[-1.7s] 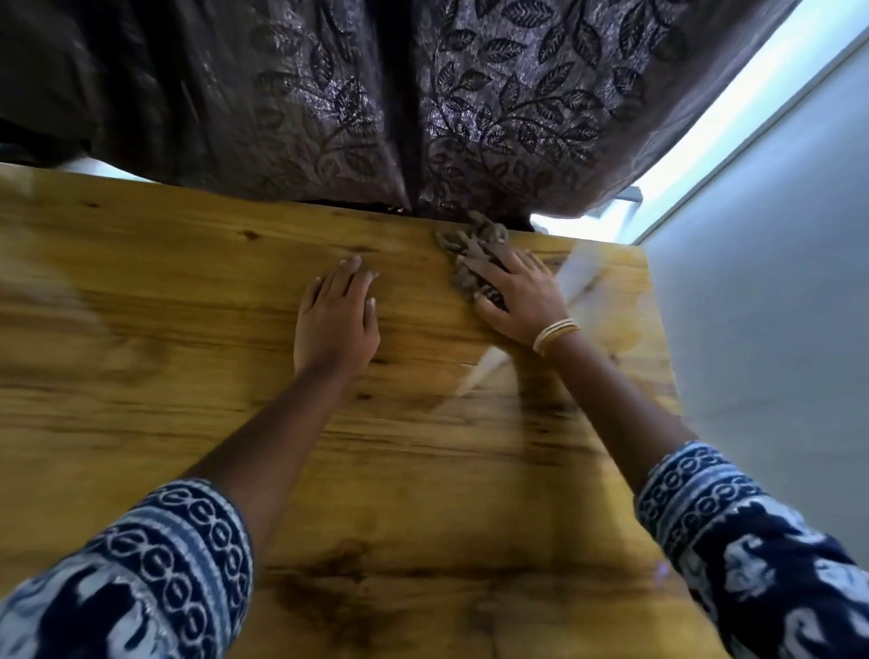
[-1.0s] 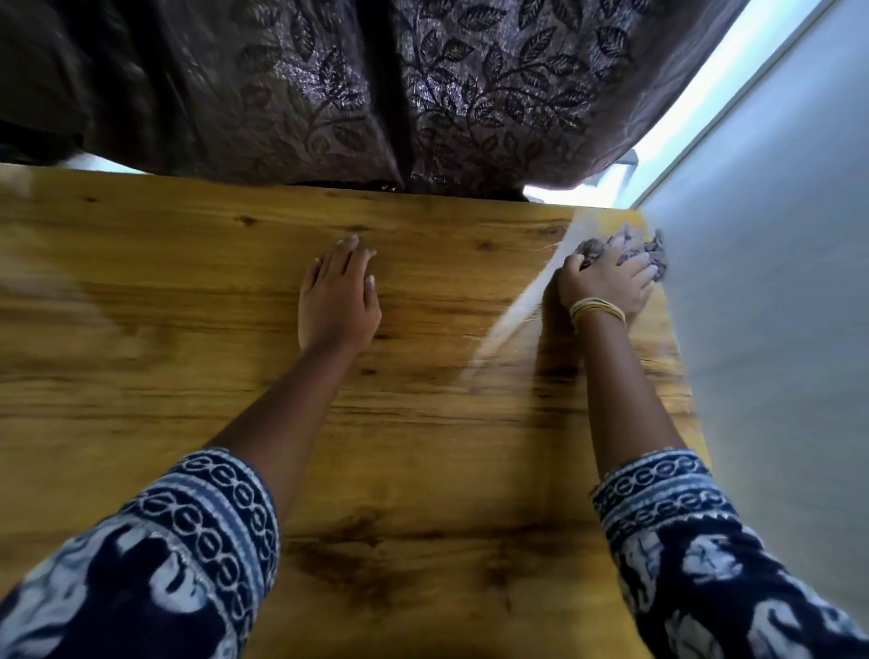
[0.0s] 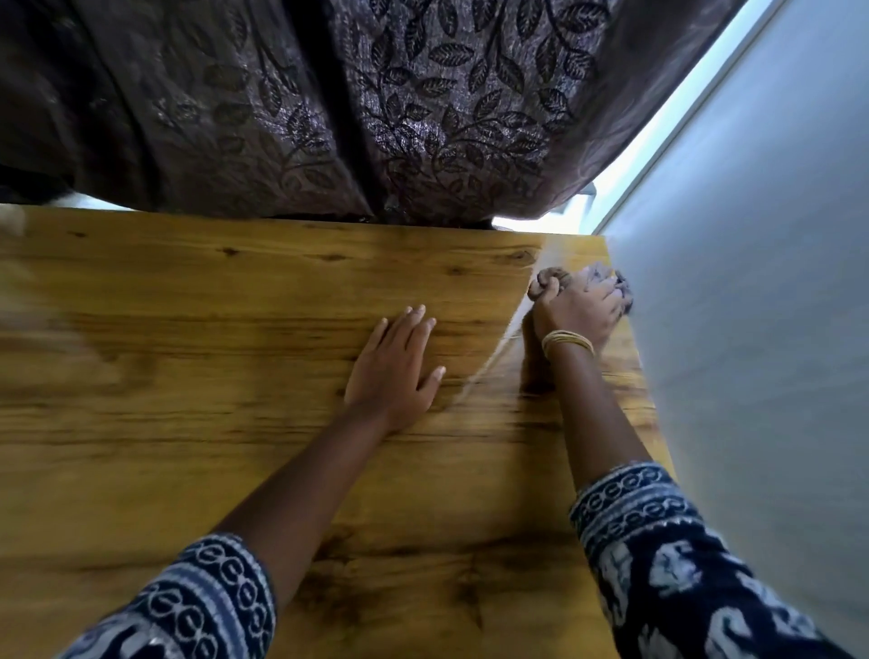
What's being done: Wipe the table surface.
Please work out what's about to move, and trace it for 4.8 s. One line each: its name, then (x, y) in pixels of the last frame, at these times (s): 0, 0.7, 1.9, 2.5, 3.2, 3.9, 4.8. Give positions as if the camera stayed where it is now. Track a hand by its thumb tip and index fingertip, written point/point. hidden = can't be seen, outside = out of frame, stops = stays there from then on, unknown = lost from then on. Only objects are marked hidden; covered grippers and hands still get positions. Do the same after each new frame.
brown checked cloth: (581, 285) (593, 339) (518, 388) (607, 386) (662, 590) (616, 535) (651, 531)
left hand: (436, 360)/(425, 313) (434, 359)/(425, 316) (438, 401)/(439, 359) (440, 407)/(438, 364) (424, 580)/(440, 523) (420, 573)/(436, 524) (418, 577)/(429, 524)
right hand: (555, 280)/(590, 270) (555, 337)/(599, 333) (491, 413)/(489, 371) (565, 386)/(610, 364) (620, 572)/(662, 574) (593, 557)/(609, 524) (606, 536)/(637, 506)

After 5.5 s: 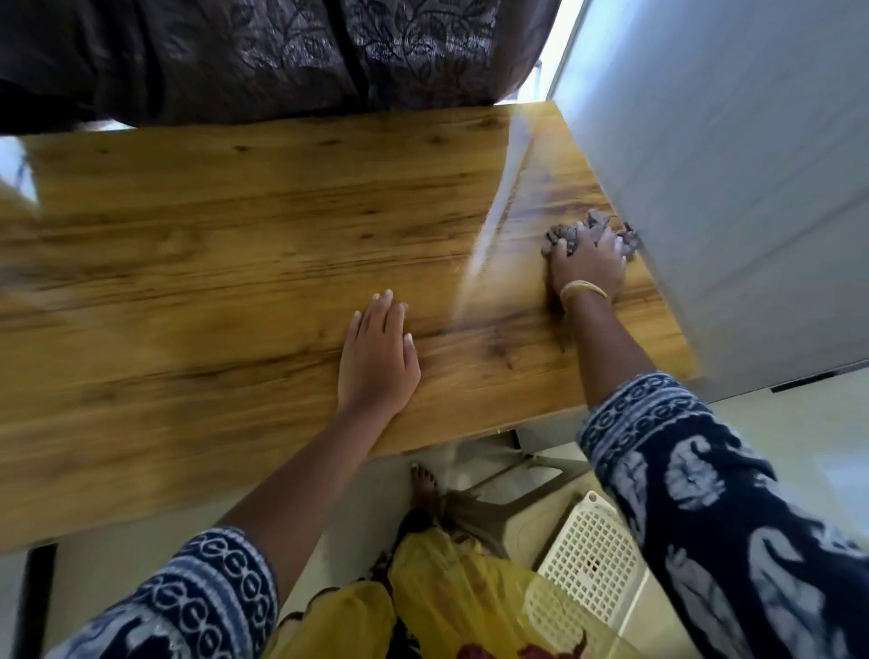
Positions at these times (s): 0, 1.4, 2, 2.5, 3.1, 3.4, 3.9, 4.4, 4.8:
brown checked cloth: (591, 238) (640, 327) (565, 338) (557, 332) (220, 389) (26, 427) outside outside outside
left hand: (402, 337)/(397, 309) (402, 334)/(397, 308) (400, 348)/(395, 318) (339, 436)/(335, 400) outside outside outside outside outside
right hand: (563, 244)/(583, 234) (625, 345)/(632, 320) (565, 367)/(558, 333) (515, 351)/(536, 324) (168, 434)/(198, 385) outside/(10, 426) outside outside outside

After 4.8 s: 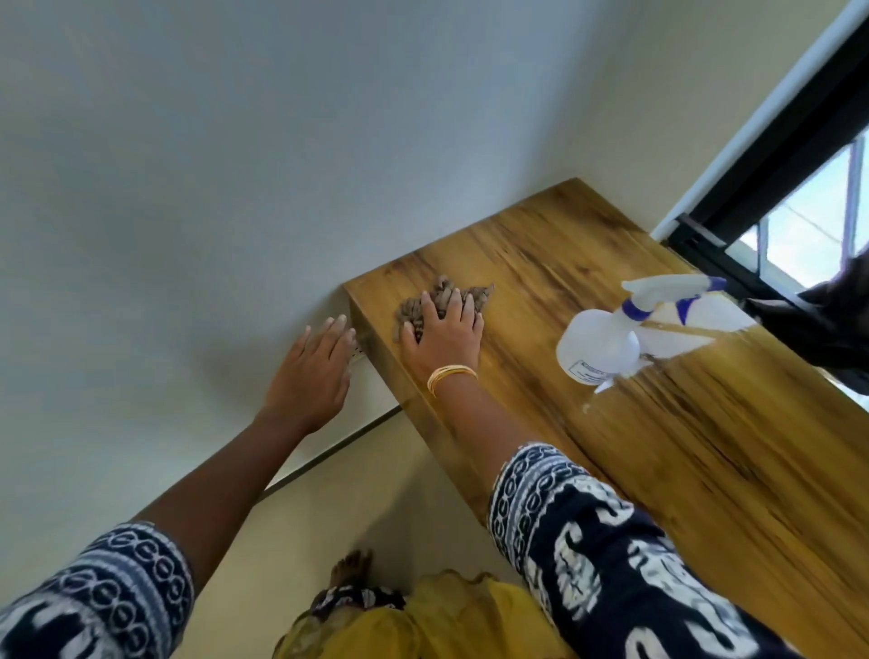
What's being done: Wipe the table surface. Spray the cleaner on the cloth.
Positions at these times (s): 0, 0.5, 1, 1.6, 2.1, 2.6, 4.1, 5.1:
brown checked cloth: (443, 303) (394, 272) (450, 390) (615, 456) (718, 425) (742, 377) (757, 386) (771, 431)
white and blue spray bottle: (614, 333) (614, 333) (614, 333) (614, 333) (611, 332) (616, 331) (604, 351) (592, 309)
left hand: (343, 370)/(342, 336) (316, 361)/(318, 334) (373, 384)/(378, 354) (525, 444)/(526, 409) (617, 355)/(595, 304) (690, 318)/(689, 307) (669, 329)/(693, 336) (658, 365)/(619, 350)
right hand: (409, 327)/(429, 298) (359, 295)/(384, 271) (434, 428)/(432, 395) (601, 457)/(606, 431) (758, 399)/(721, 378) (784, 354)/(737, 340) (813, 366)/(745, 349) (824, 415)/(754, 393)

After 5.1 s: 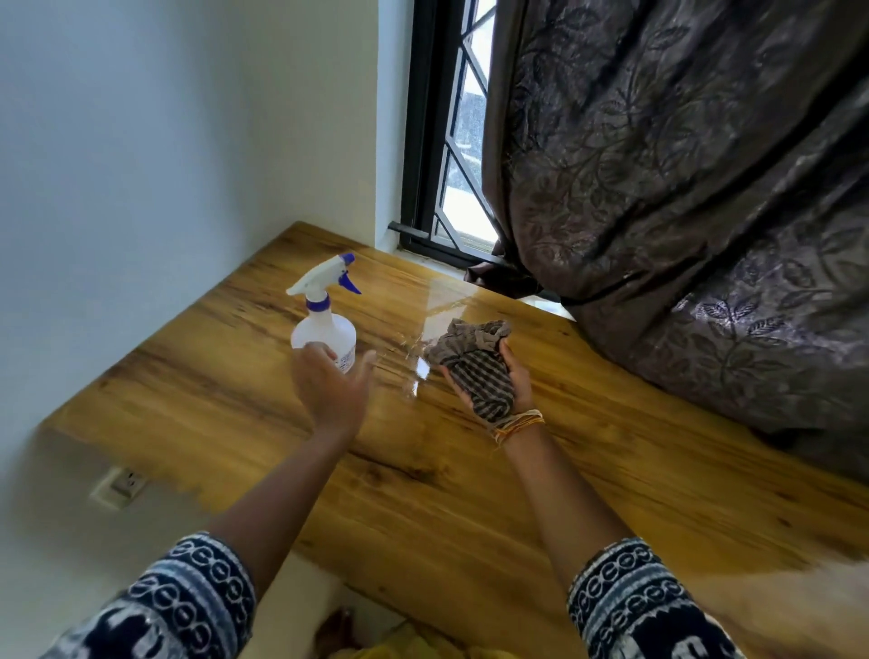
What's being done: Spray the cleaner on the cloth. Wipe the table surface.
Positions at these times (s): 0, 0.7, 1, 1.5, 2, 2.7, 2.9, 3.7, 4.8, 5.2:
brown checked cloth: (475, 364) (466, 290) (431, 267) (436, 276) (426, 275) (518, 312) (573, 341) (701, 383) (737, 393) (765, 400)
left hand: (376, 355)/(341, 357) (414, 301)/(405, 289) (413, 300)/(402, 286) (410, 303)/(402, 285) (411, 301)/(404, 283) (438, 311)/(437, 301) (542, 354)/(546, 336) (708, 350)/(715, 324) (684, 362)/(687, 351) (686, 366)/(686, 356)
right hand: (493, 337)/(457, 341) (482, 259)/(459, 268) (420, 256)/(426, 264) (423, 261)/(433, 277) (418, 259)/(430, 268) (511, 289)/(516, 302) (559, 310)/(564, 315) (690, 371)/(697, 358) (749, 408)/(738, 384) (760, 391)/(762, 388)

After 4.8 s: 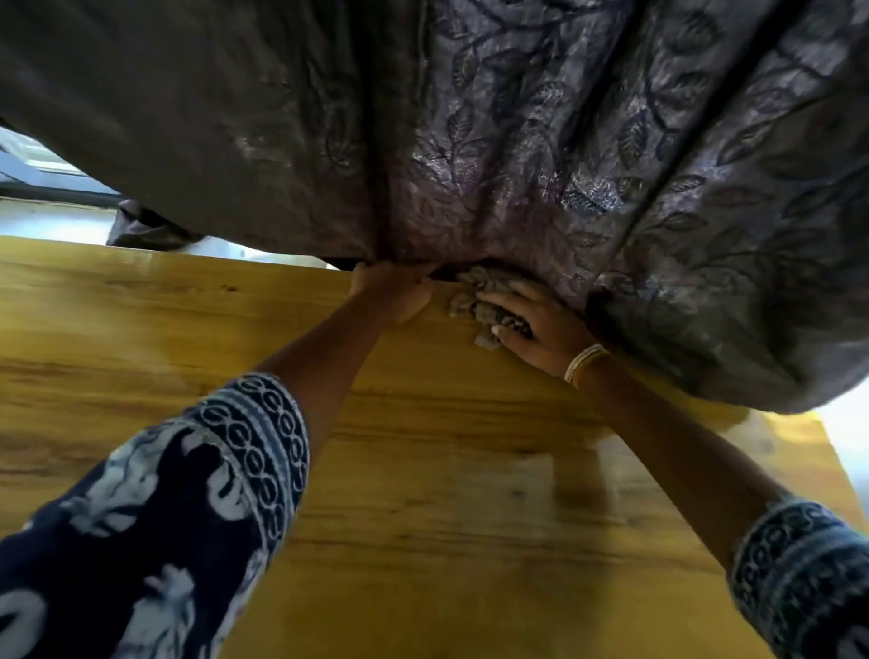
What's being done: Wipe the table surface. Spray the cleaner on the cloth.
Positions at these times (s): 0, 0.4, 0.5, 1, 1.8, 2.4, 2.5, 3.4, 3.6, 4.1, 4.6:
brown checked cloth: (489, 307) (538, 298) (547, 297) (565, 305) (524, 322) (317, 427) (246, 459) outside outside outside outside
left hand: (426, 279)/(437, 258) (427, 284)/(436, 266) (436, 307)/(461, 287) (526, 277)/(551, 229) (485, 341)/(477, 300) (179, 549)/(178, 493) (82, 614)/(84, 549) outside outside outside outside
right hand: (501, 327)/(492, 293) (527, 290)/(537, 281) (526, 290)/(543, 287) (573, 327)/(564, 291) (514, 348)/(523, 302) (297, 485)/(302, 421) (231, 516)/(236, 452) outside outside outside outside

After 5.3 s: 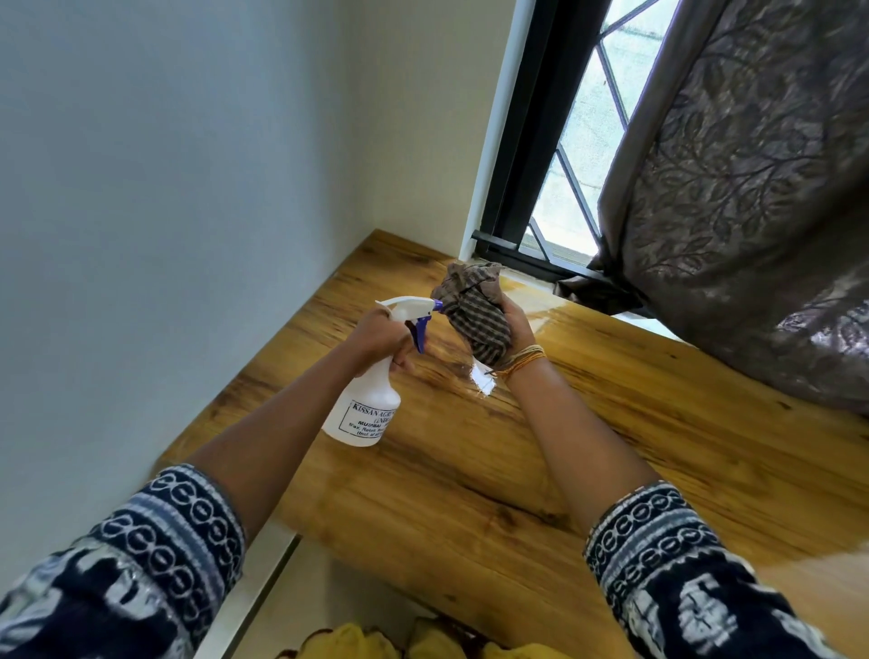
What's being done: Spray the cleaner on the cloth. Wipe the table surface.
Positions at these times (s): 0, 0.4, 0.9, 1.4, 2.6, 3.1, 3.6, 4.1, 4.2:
brown checked cloth: (474, 310) (467, 312) (466, 312) (458, 310) (417, 471) (383, 511) (381, 499) (373, 521) (368, 522)
white and blue spray bottle: (375, 383) (373, 381) (369, 378) (363, 337) stops
left hand: (396, 359)/(416, 343) (397, 357)/(414, 340) (391, 352)/(398, 337) (388, 315)/(392, 298) (306, 470)/(296, 434) (262, 508)/(261, 467) (279, 491)/(299, 457) (269, 508)/(290, 474) (275, 505)/(292, 472)
right hand: (482, 282)/(455, 287) (473, 285)/(448, 293) (471, 285)/(445, 293) (468, 285)/(443, 291) (429, 441)/(397, 438) (408, 490)/(373, 476) (409, 484)/(371, 468) (390, 533)/(355, 504) (379, 548)/(362, 491)

